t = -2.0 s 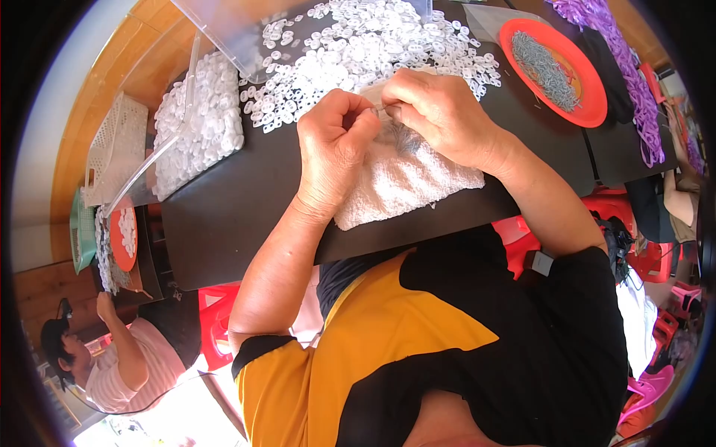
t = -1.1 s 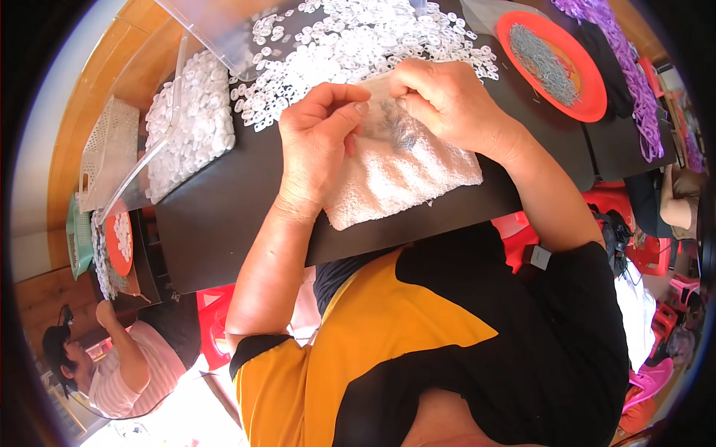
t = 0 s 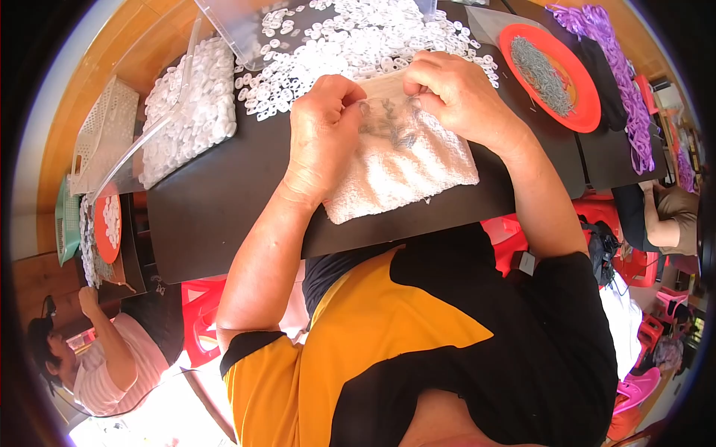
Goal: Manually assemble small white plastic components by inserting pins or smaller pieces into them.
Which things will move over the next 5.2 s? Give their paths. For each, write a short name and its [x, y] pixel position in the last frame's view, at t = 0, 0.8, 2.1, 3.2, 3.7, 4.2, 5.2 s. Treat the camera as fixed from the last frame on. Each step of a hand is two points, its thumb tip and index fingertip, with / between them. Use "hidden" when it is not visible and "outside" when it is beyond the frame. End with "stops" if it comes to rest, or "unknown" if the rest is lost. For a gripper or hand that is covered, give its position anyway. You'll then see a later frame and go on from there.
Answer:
small translucent plastic ring: [362, 102] [361, 96] [378, 94] [369, 97] stops
left hand: [361, 108]/[360, 101] [357, 103]/[357, 97] [373, 97]/[377, 86] [371, 98]/[368, 93] [371, 97]/[369, 89] [369, 98]/[367, 96] [366, 98]/[365, 94]
right hand: [423, 92]/[422, 91] [404, 100]/[401, 98] [400, 89]/[403, 85] [393, 94]/[388, 91] [395, 95]/[391, 90] [394, 96]/[391, 93] [397, 103]/[388, 96]

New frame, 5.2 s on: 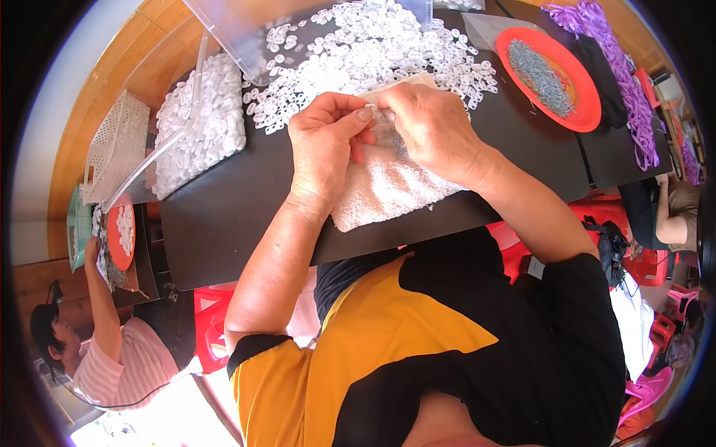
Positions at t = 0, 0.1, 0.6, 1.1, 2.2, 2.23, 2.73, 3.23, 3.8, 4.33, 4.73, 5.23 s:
small translucent plastic ring: [369, 107] [371, 107] [369, 110] [369, 117] [386, 118] [388, 116] [371, 110] [368, 109] [368, 109] [365, 107] [357, 99] [354, 99]
white oval plastic piece with holes: hidden hidden hidden hidden hidden hidden hidden hidden hidden [409, 83] [375, 81] [368, 86]
left hand: [367, 110]/[367, 107] [369, 111]/[369, 108] [370, 116]/[370, 119] [370, 121]/[369, 125] [387, 122]/[386, 128] [388, 122]/[387, 128] [371, 113]/[373, 117] [366, 111]/[369, 115] [368, 112]/[371, 117] [365, 111]/[368, 113] [355, 103]/[358, 105] [353, 104]/[355, 106]
right hand: [398, 114]/[388, 107] [397, 113]/[389, 105] [395, 112]/[389, 106] [385, 129]/[384, 114] [355, 76]/[358, 70] [350, 77]/[355, 71] [382, 65]/[378, 68] [390, 70]/[385, 68] [427, 85]/[411, 79] [418, 83]/[413, 78] [385, 79]/[381, 84] [379, 83]/[373, 88]

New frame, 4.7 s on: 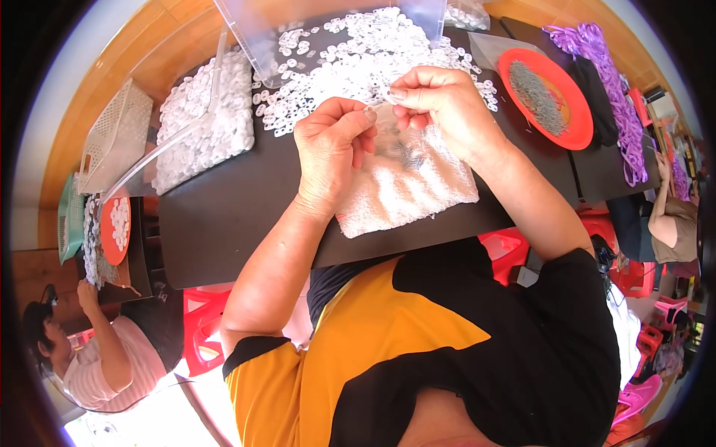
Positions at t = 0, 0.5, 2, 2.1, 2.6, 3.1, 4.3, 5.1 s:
white oval plastic piece with holes: [387, 94] [381, 98] [388, 119] [384, 118] [384, 122] [386, 124] stops
left hand: [368, 113]/[370, 115] [365, 114]/[367, 117] [395, 134]/[385, 108] [390, 131]/[380, 108] [391, 139]/[381, 109] [395, 139]/[387, 109] [403, 143]/[388, 121] [404, 141]/[380, 122]
right hand: [398, 93]/[392, 97] [392, 96]/[385, 101] [397, 110]/[392, 123] [391, 111]/[392, 127] [391, 112]/[390, 133] [396, 113]/[391, 132] [398, 112]/[392, 131] [398, 110]/[398, 129]

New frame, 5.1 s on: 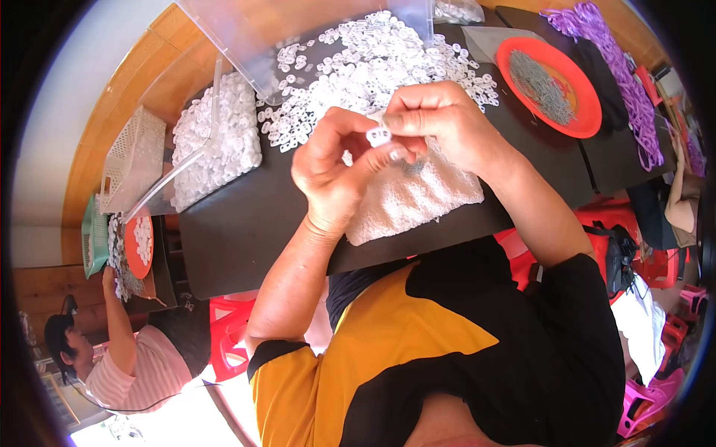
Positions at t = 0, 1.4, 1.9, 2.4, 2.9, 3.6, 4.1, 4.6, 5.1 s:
small translucent plastic ring: hidden hidden [357, 137] [357, 130] [363, 124] [369, 129] [370, 128] [368, 125] [372, 132]
left hand: [398, 147]/[371, 131] [391, 124]/[383, 120] [357, 144]/[357, 134] [359, 135]/[358, 129] [365, 131]/[364, 118] [371, 133]/[367, 123] [373, 130]/[368, 126] [369, 128]/[369, 135] [374, 135]/[373, 135]
right hand: [388, 118]/[392, 136] [433, 127]/[431, 126] [416, 129]/[410, 130] [397, 133]/[394, 131] [385, 124]/[379, 122] [389, 123]/[378, 118] [392, 121]/[378, 118] [395, 123]/[383, 117] [396, 131]/[383, 124]

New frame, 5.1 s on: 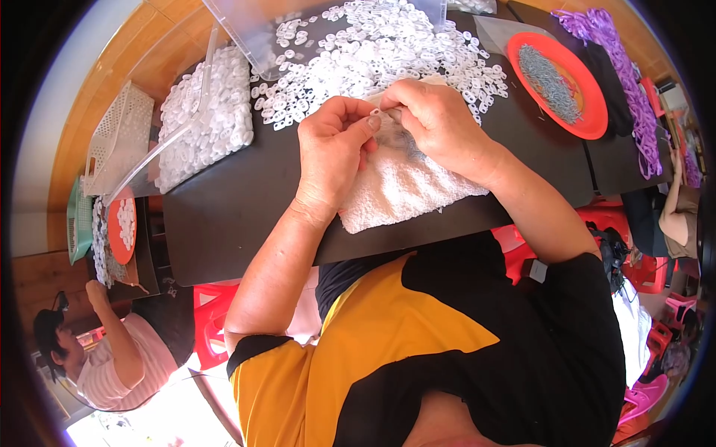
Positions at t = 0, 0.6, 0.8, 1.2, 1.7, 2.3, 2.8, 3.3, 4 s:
right hand: [401, 114]/[388, 106] [396, 125]/[391, 115] [394, 128]/[389, 119] [394, 121]/[387, 113] [403, 97]/[394, 94] [397, 120]/[393, 114] [398, 118]/[390, 112] [370, 81]/[369, 75] [432, 77]/[421, 73]

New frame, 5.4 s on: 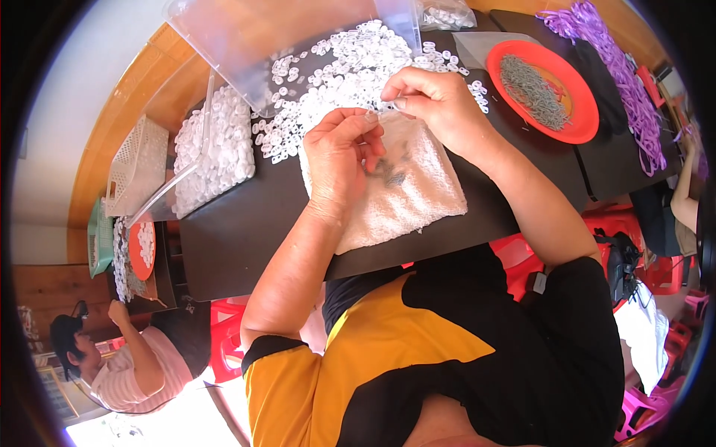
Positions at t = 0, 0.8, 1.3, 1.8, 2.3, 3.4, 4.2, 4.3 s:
right hand: [398, 104]/[388, 97] [398, 119]/[391, 113] [399, 127]/[392, 119] [397, 103]/[392, 97] [394, 101]/[379, 95] [394, 101]/[380, 95] [388, 109]/[375, 103] [388, 109]/[375, 104]

